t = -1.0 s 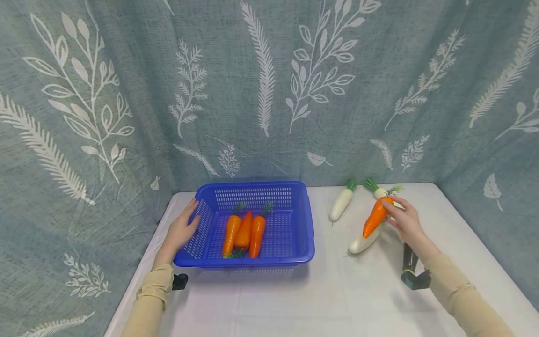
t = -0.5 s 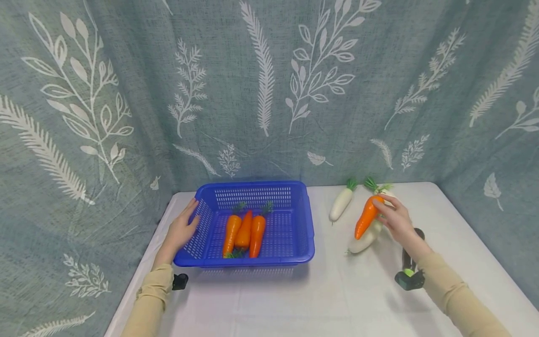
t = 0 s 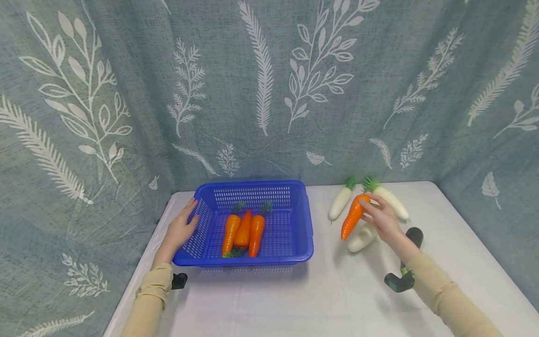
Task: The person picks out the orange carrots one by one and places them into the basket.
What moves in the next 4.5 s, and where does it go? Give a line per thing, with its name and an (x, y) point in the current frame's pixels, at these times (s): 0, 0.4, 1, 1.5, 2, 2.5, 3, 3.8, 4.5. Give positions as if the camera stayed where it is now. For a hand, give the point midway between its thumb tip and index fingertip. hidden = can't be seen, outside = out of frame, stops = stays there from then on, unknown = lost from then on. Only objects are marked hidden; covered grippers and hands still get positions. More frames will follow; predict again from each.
orange carrot: (355, 214) (339, 216) (319, 215) (300, 215) (287, 218) (278, 224) (273, 229) (272, 232) (270, 234)
right hand: (349, 196) (335, 196) (316, 195) (298, 195) (285, 197) (273, 204) (267, 209) (264, 213) (266, 218)

